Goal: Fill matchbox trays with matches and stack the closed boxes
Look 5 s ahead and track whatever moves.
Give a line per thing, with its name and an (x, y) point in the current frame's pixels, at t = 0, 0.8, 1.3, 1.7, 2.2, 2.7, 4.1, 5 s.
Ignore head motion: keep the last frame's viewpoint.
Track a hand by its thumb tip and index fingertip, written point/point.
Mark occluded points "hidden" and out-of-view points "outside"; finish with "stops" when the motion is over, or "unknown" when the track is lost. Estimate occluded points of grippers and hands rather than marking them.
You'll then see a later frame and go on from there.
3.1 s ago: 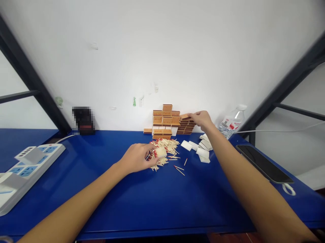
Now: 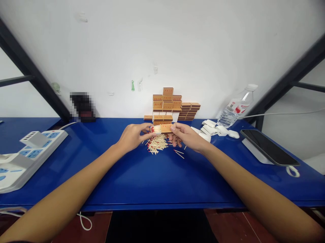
white matchbox tray full of matches: (156, 129) (157, 134) (161, 141) (161, 141) (158, 143) (160, 143) (160, 133) (163, 140)
orange-brown matchbox sleeve: (166, 128) (167, 133) (170, 138) (170, 140) (170, 145) (171, 145) (171, 132) (174, 144)
left hand: (156, 134)/(155, 128) (157, 139)/(155, 130) (161, 146)/(158, 141) (162, 146)/(158, 139) (159, 146)/(154, 146) (160, 147)/(159, 145) (161, 138)/(158, 134) (162, 144)/(163, 136)
right hand: (170, 127)/(171, 134) (177, 157)/(182, 157) (164, 137)/(165, 139) (164, 140)/(164, 141) (162, 143)/(156, 142) (165, 145)/(157, 145) (180, 126)/(175, 127) (175, 129)/(176, 131)

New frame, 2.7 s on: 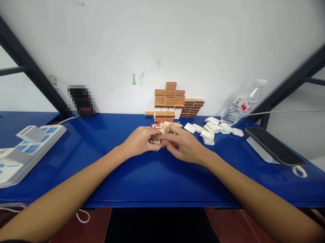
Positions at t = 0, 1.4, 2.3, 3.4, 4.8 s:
white matchbox tray full of matches: (161, 140) (162, 129) (164, 137) (166, 140) hidden
orange-brown matchbox sleeve: (173, 142) (174, 129) (176, 141) (176, 147) (165, 135)
left hand: (162, 144)/(161, 142) (163, 135)/(160, 130) (164, 141)/(165, 133) (168, 146)/(168, 140) (168, 146)/(163, 130)
right hand: (167, 142)/(158, 142) (183, 123)/(178, 123) (178, 126)/(179, 128) (169, 140)/(171, 141) (164, 138)/(160, 123)

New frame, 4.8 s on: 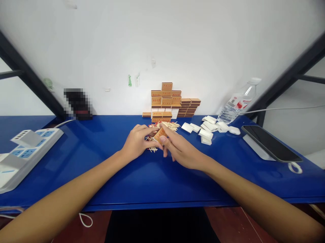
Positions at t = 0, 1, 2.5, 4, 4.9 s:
orange-brown matchbox sleeve: (160, 136) (158, 129) (138, 114) stops
white matchbox tray: (187, 128) (187, 128) (187, 125) (168, 152) (168, 152)
left hand: (164, 146)/(160, 131) (156, 132)/(157, 121) (145, 128)/(145, 127) (164, 159)/(165, 150) (164, 157)/(164, 150)
right hand: (160, 138)/(156, 124) (161, 138)/(160, 122) (186, 129)/(187, 125) (176, 138)/(178, 141) (173, 141)/(177, 143)

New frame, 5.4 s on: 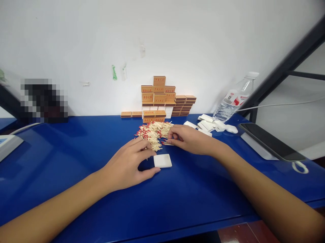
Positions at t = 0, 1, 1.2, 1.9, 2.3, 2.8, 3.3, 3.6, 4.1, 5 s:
white matchbox tray: (162, 161) (160, 156) (159, 157) (162, 160) (161, 161) (164, 169) (161, 164) (160, 162) stops
left hand: (158, 167)/(158, 157) (157, 161)/(155, 154) (157, 161)/(156, 154) (158, 167)/(159, 158) (159, 168)/(158, 159) (160, 178)/(157, 168) (158, 173)/(156, 162) (157, 171)/(155, 161) (156, 167)/(157, 156) (157, 166)/(153, 159)
right hand: (167, 141)/(172, 142) (163, 153)/(166, 156) (161, 158)/(164, 159) (166, 158)/(168, 161) (163, 163)/(166, 164) (149, 133)/(154, 134) (152, 137)/(155, 136) (154, 135)/(159, 137) (160, 145)/(165, 147) (164, 160)/(166, 163)

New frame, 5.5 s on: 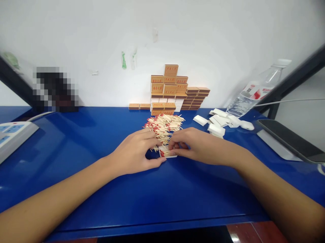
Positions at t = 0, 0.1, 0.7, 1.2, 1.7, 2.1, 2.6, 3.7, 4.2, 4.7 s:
white matchbox tray: (168, 152) (168, 152) (168, 151) (168, 152) (167, 153) (167, 152) (152, 122) (156, 127) (152, 122) (162, 139)
left hand: (165, 158)/(161, 151) (164, 157)/(162, 150) (165, 157)/(161, 150) (165, 157)/(162, 150) (165, 157)/(163, 150) (165, 156)/(161, 150) (149, 128)/(145, 124) (153, 133)/(150, 128) (149, 128)/(144, 124) (159, 144)/(157, 136)
right hand: (176, 151)/(172, 155) (175, 152)/(174, 155) (176, 150)/(176, 153) (171, 146)/(174, 151) (169, 147)/(170, 148) (172, 148)/(174, 150) (162, 148)/(163, 149) (168, 131)/(168, 133) (169, 146)/(170, 147) (166, 135)/(168, 136)

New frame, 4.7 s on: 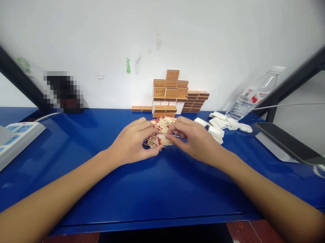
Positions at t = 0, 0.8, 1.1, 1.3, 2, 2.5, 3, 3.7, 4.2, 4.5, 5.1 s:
white matchbox tray: (165, 140) (158, 127) (158, 128) (158, 128) (164, 139) (166, 142) (155, 122) (154, 120) (160, 131) (159, 130) (174, 165)
left hand: (162, 144)/(160, 136) (155, 132)/(152, 127) (155, 133)/(151, 127) (154, 132)/(151, 128) (161, 143)/(158, 135) (163, 146)/(161, 139) (152, 127)/(148, 124) (151, 124)/(147, 121) (157, 136)/(153, 130) (156, 135)/(153, 130) (168, 173)/(164, 163)
right hand: (169, 135)/(171, 137) (164, 146)/(165, 146) (168, 143)/(167, 144) (165, 147)/(166, 148) (172, 136)/(174, 136) (169, 139)/(170, 141) (165, 143)/(167, 144) (148, 147)/(155, 143) (167, 148)/(170, 148) (171, 148)/(172, 145) (176, 148)/(182, 145)

